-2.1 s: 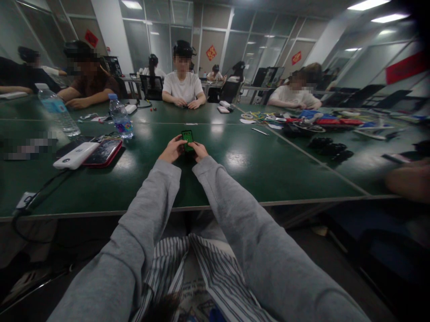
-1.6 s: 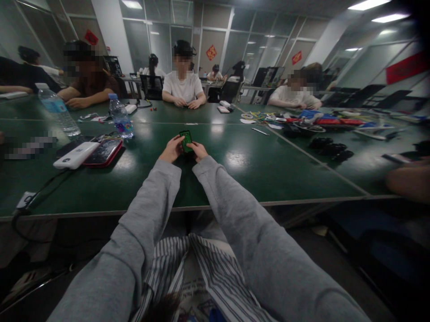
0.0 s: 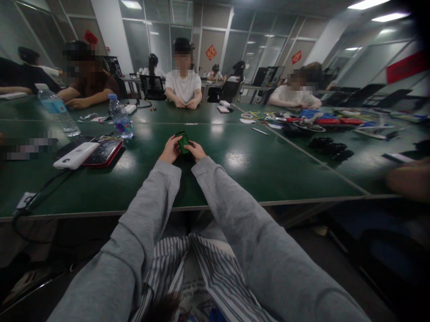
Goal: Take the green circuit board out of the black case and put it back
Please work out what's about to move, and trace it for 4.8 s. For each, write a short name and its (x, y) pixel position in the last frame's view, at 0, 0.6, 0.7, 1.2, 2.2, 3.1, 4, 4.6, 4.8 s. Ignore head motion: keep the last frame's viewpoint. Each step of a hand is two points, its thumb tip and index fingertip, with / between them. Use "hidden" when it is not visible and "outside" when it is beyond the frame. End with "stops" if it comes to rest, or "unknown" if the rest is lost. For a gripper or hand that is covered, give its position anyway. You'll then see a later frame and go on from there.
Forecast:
left hand: (183, 137)/(179, 135) (183, 135)/(183, 135) (183, 136)/(185, 139) (183, 130)/(192, 135) (168, 136)/(181, 137) (165, 135)/(179, 136) (178, 134)/(182, 135) (181, 134)/(186, 135) (181, 132)/(188, 135)
right hand: (183, 145)/(185, 141) (185, 145)/(189, 138) (187, 146)/(191, 135) (187, 150)/(189, 137) (181, 149)/(182, 138) (187, 137)/(186, 135) (185, 136)/(189, 136) (188, 141)/(192, 138) (189, 142)/(192, 137)

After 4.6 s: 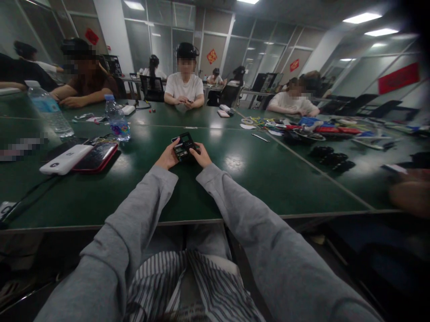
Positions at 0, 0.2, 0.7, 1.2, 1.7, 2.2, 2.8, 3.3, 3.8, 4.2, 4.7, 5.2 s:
green circuit board: (181, 151) (181, 151) (185, 143) (185, 143) (184, 140) (184, 139) (178, 139) (183, 138) (187, 137) stops
black plastic case: (189, 145) (190, 145) (193, 139) (194, 137) (193, 136) (196, 133) (186, 134) (185, 138) stops
left hand: (180, 140)/(185, 141) (180, 138)/(187, 140) (185, 133)/(190, 133) (185, 132)/(191, 135) (184, 131)/(188, 136) (182, 130)/(186, 134) (175, 128)/(187, 134) (177, 127)/(189, 133) (188, 134)/(185, 132) stops
right hand: (187, 147)/(191, 144) (188, 148)/(192, 143) (190, 140)/(192, 136) (190, 139)/(194, 137) (192, 138)/(195, 137) (193, 135)/(199, 131) (184, 134)/(188, 128) (184, 139)/(188, 134) (195, 132)/(191, 138) (194, 131)/(189, 138) (190, 137)/(190, 138) (188, 140)/(189, 138)

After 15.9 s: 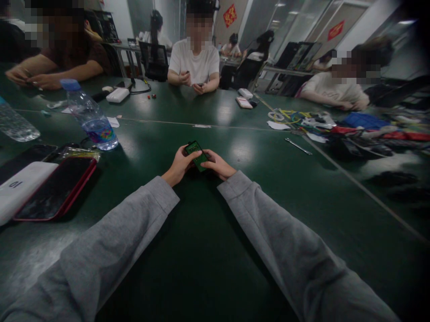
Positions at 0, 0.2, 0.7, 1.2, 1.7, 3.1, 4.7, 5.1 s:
green circuit board: (197, 157) (197, 157) (197, 157) (198, 155) (195, 149) (186, 157) (204, 145) (203, 161)
black plastic case: (198, 157) (197, 157) (198, 157) (199, 155) (202, 149) (212, 147) (208, 158) (207, 172)
left hand: (201, 151)/(193, 146) (202, 151)/(192, 146) (202, 152)/(193, 146) (200, 147)/(195, 145) (180, 136)/(197, 143) (177, 138)/(196, 142) (199, 138)/(189, 122) (204, 168)/(210, 148)
right hand: (199, 165)/(199, 153) (199, 164)/(199, 153) (199, 165)/(199, 153) (199, 163)/(200, 151) (202, 148)/(203, 144) (218, 144)/(215, 143) (211, 147)/(208, 148) (205, 157)/(197, 157)

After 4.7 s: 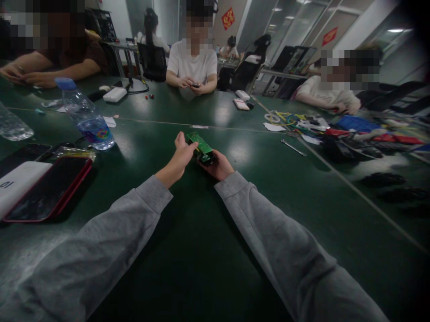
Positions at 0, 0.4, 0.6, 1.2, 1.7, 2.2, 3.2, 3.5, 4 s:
green circuit board: (200, 146) (199, 161) (200, 162) (203, 154) (201, 155) (201, 157) (198, 153) (195, 152) hidden
black plastic case: (204, 158) (203, 172) (203, 171) (202, 166) (201, 166) (203, 163) (202, 157) (200, 153) (186, 157)
left hand: (195, 139)/(185, 123) (199, 169)/(206, 149) (195, 168)/(202, 155) (201, 159)/(213, 143) (205, 162)/(213, 141) (204, 159)/(211, 144) (188, 128)/(183, 118) (186, 137)/(199, 150) (182, 139)/(201, 152)
right hand: (207, 148)/(204, 149) (201, 158)/(193, 158) (202, 158)/(191, 160) (201, 157)/(190, 158) (203, 155)/(190, 157) (205, 154)/(192, 157) (204, 152)/(195, 152) (204, 149)/(200, 146) (184, 166)/(185, 147)

